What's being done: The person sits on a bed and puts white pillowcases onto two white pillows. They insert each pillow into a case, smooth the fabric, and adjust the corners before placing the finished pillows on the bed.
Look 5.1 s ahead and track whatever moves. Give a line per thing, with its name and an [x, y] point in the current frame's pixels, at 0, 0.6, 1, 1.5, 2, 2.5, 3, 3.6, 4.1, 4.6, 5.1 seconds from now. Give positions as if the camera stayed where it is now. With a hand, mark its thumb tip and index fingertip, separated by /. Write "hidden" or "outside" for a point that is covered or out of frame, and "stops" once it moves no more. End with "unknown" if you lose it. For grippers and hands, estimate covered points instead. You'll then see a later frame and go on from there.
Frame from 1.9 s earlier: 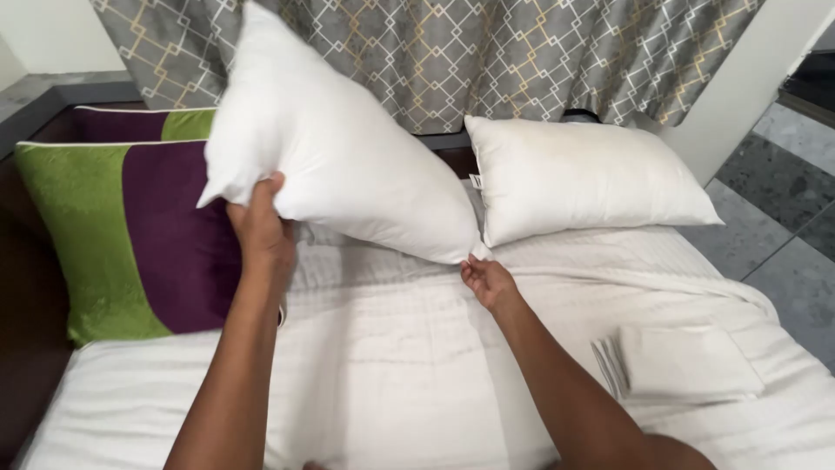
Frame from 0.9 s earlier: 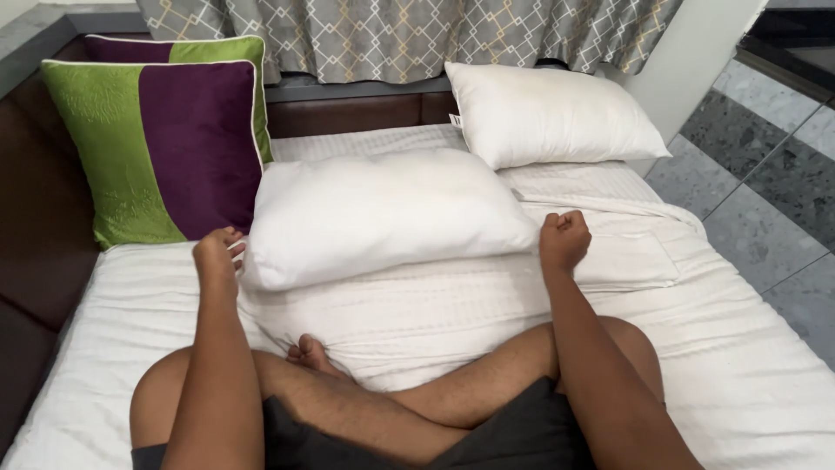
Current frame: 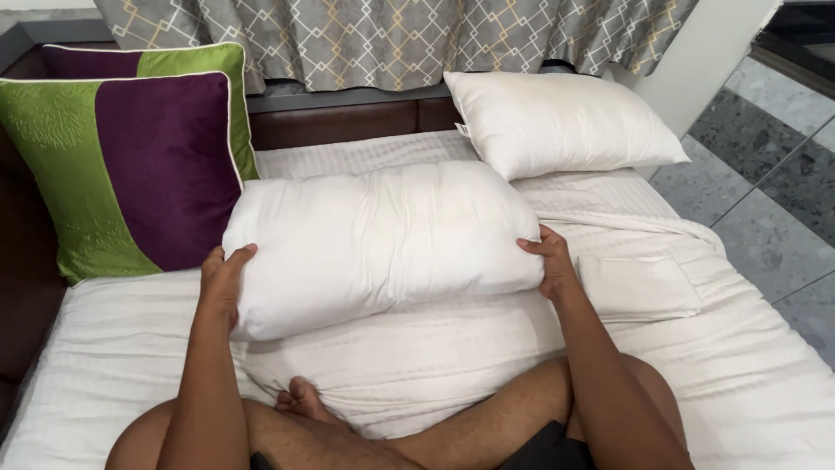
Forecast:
white pillow: [385, 245] [393, 276] [404, 276] [400, 283] stops
white striped pillowcase: [637, 283] [637, 283] [637, 283] [637, 283] [637, 283] [641, 284] [655, 272] [631, 195] [401, 202] [380, 220] [380, 211]
left hand: [254, 246]/[240, 246] [256, 251]/[226, 265] [277, 257]/[242, 266] [393, 253]/[405, 240] [595, 287]/[607, 281] [592, 282]/[596, 278] [633, 316]/[609, 274] [558, 236]/[576, 196] [352, 237]/[362, 202] [336, 225]/[318, 223] [327, 217]/[327, 212]
right hand: [519, 243]/[516, 225] [510, 236]/[524, 252] [527, 237]/[538, 251] [587, 237]/[595, 242] [664, 297]/[673, 299] [644, 289]/[670, 292] [659, 264]/[672, 268] [651, 199]/[649, 194] [435, 203]/[444, 202] [436, 213]/[440, 210] [442, 212]/[447, 201]

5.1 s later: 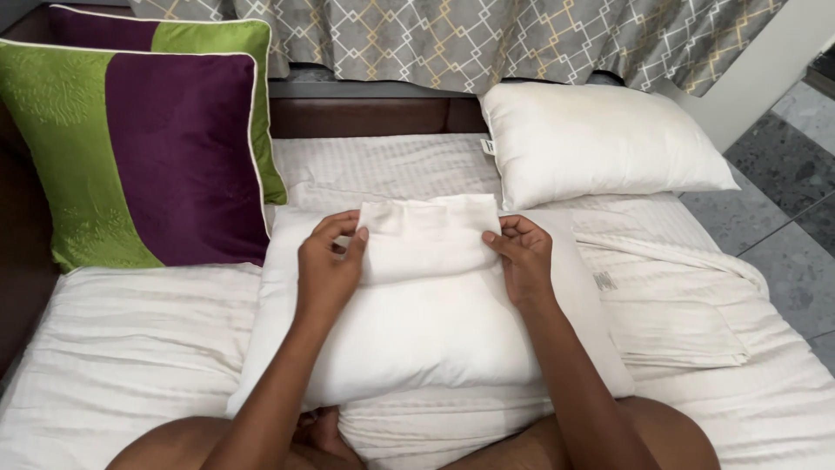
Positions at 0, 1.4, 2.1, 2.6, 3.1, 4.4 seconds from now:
white striped pillowcase: [429, 238] [435, 288] [462, 287] [478, 288] [463, 282] [462, 285]
left hand: [365, 231]/[365, 224] [416, 281]/[375, 264] [373, 256]/[358, 254] [369, 252]/[359, 249] [343, 242]/[333, 242] [403, 251]/[400, 262]
right hand: [486, 235]/[492, 224] [397, 276]/[425, 287] [538, 218]/[526, 228] [577, 252]/[577, 254] [571, 242]/[569, 247] [432, 292]/[427, 258]

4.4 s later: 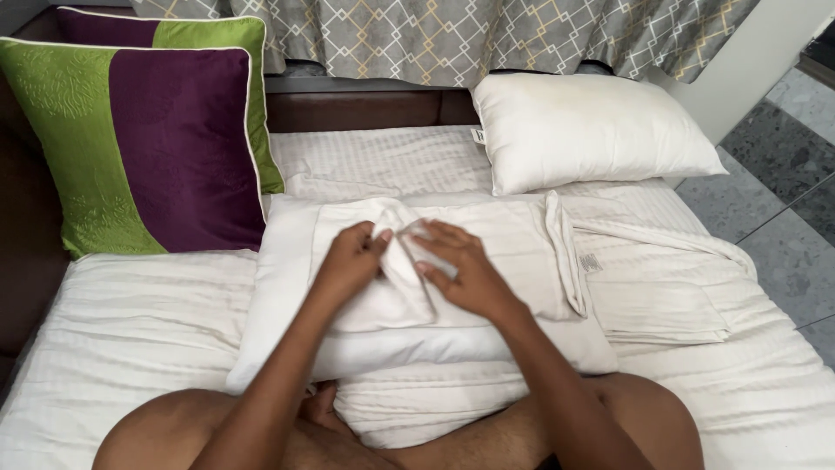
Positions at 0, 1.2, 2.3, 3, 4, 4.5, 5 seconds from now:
white striped pillowcase: [444, 261] [411, 247] [410, 256] [406, 252] [411, 249] [420, 252] [414, 290]
left hand: [389, 234]/[387, 245] [199, 191]/[219, 203] [300, 213]/[295, 203] [307, 228]/[298, 226] [326, 285]/[329, 283] [312, 286]/[315, 288] [263, 234]/[261, 254]
right hand: [417, 270]/[411, 240] [601, 203]/[599, 208] [524, 210]/[514, 200] [514, 227]/[494, 180] [493, 272]/[507, 250] [598, 276]/[586, 270] [557, 227]/[562, 234]

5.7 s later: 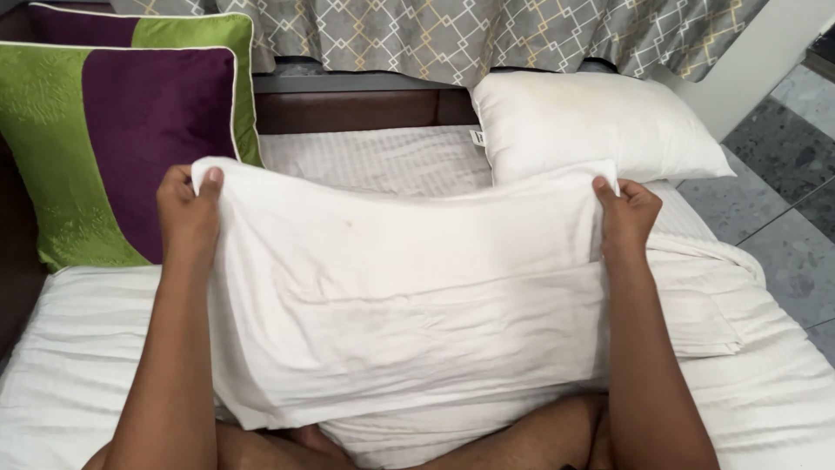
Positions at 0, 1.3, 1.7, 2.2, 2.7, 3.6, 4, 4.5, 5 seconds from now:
white pillow: [417, 322] [417, 322] [417, 301] [430, 250] [414, 267] [424, 271] [436, 275] [451, 310] [451, 310]
white striped pillowcase: [411, 294] [418, 303] [417, 300] [427, 243] [422, 257] [420, 262] [425, 256] [434, 266] [424, 259]
left hand: [221, 173]/[218, 178] [253, 233]/[237, 257] [262, 285]/[250, 307] [275, 203]/[275, 185] [343, 216]/[355, 199] [322, 250]/[317, 293] [356, 237]/[311, 206] [410, 264]/[422, 250] [480, 383]/[458, 326]
right hand: [593, 180]/[595, 185] [582, 239]/[580, 243] [584, 247]/[577, 263] [591, 234]/[587, 232] [564, 266]/[579, 279] [547, 228]/[553, 230] [537, 248]/[534, 243] [532, 260]/[551, 268] [502, 279]/[514, 286]

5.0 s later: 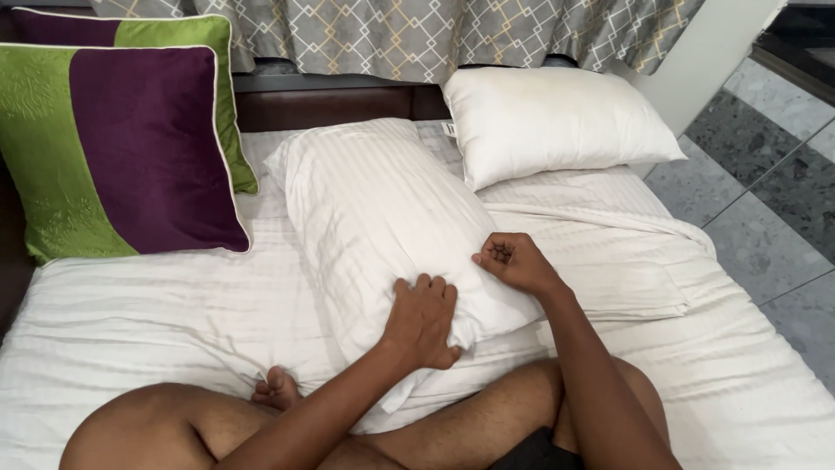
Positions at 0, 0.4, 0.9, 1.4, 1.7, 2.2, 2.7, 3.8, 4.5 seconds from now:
white pillow: [398, 248] [398, 248] [398, 248] [398, 248] [398, 248] [398, 248] [398, 248] [398, 248] [413, 328]
white striped pillowcase: [398, 242] [388, 236] [387, 235] [389, 233] [388, 230] [389, 232] [400, 227] [379, 205] [392, 236]
left hand: [457, 356]/[434, 305] [423, 284]/[416, 298] [422, 294]/[413, 311] [452, 289]/[427, 293] [433, 255]/[430, 259] [434, 293]/[421, 278] [328, 256]/[329, 256] [266, 230]/[259, 237] [315, 287]/[328, 269]
right hand: [474, 259]/[485, 265] [458, 299]/[461, 288] [471, 268]/[471, 276] [453, 266]/[458, 276] [455, 282]/[460, 270] [456, 290]/[464, 278] [542, 226]/[531, 203] [507, 201]/[506, 187] [506, 271]/[492, 265]

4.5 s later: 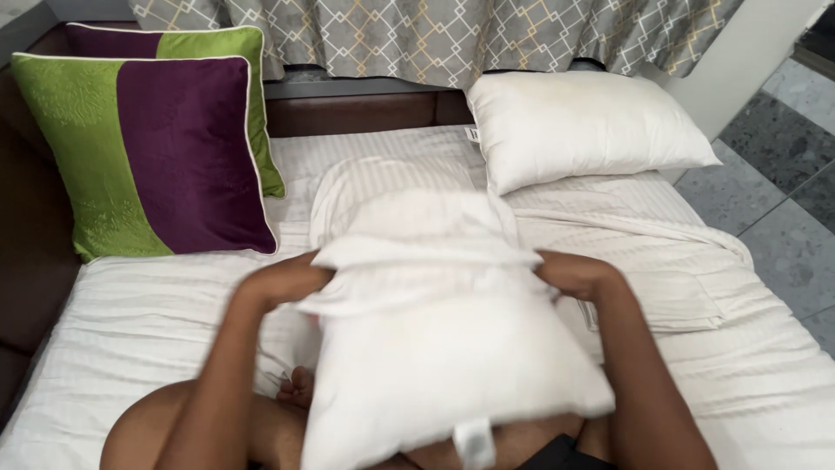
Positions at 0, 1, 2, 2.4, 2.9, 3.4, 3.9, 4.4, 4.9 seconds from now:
white pillow: [437, 326] [414, 279] stops
white striped pillowcase: [417, 235] [405, 236] [380, 77] [378, 139] [381, 149] [379, 156] [381, 151] stops
left hand: [340, 282]/[353, 265] [339, 262]/[351, 220] [295, 46]/[295, 27] [301, 187]/[295, 173] [296, 199]/[296, 188] [308, 215]/[311, 206] [310, 190]/[310, 192] [305, 179]/[310, 171] [303, 198]/[295, 175]
right hand: [530, 276]/[515, 269] [469, 256]/[466, 223] [464, 48]/[457, 33] [464, 154]/[458, 146] [472, 173]/[469, 158] [478, 193]/[481, 191] [480, 183]/[474, 181] [476, 160]/[468, 167] [479, 180]/[474, 189]

